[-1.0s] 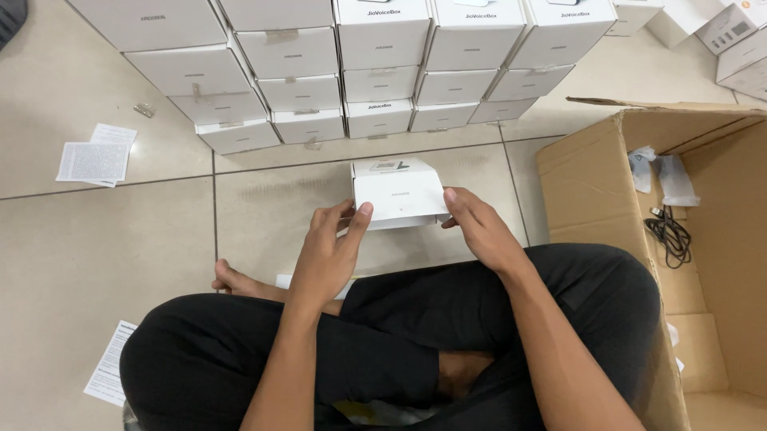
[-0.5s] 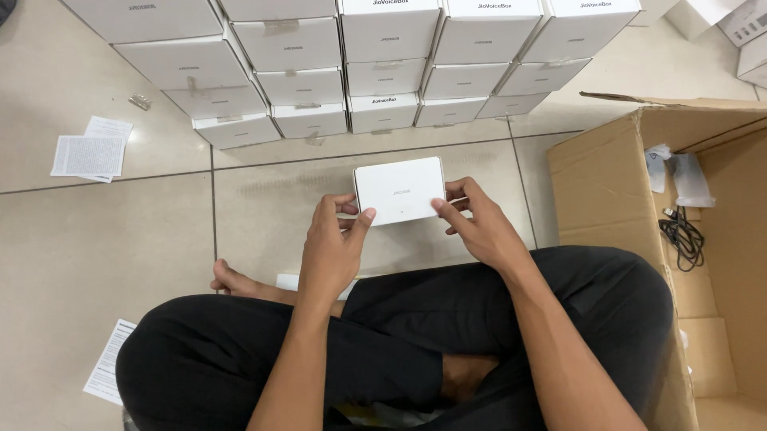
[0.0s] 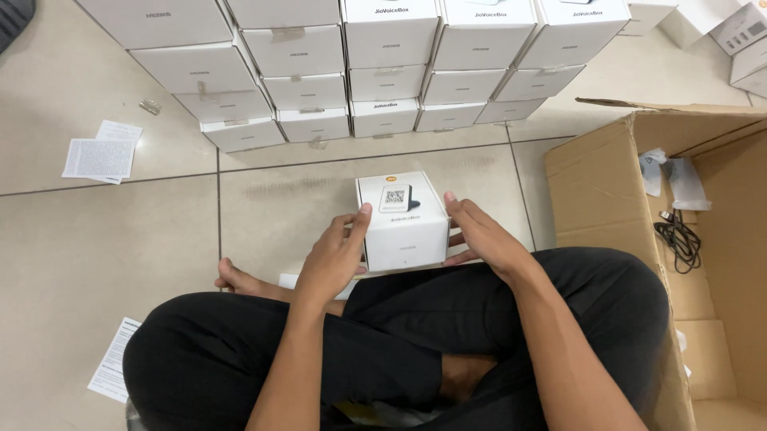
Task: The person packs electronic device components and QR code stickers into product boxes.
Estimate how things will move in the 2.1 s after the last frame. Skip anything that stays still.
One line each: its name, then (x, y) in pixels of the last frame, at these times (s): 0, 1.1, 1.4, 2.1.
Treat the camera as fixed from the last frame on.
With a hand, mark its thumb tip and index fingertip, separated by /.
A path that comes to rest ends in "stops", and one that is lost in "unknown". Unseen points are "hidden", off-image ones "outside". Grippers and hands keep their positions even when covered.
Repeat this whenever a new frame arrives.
white JioVoiceBox product box: (401, 221) outside outside outside
left hand: (367, 208)/(355, 222) (405, 16)/outside outside outside
right hand: (447, 197)/(440, 215) outside outside (428, 16)/outside

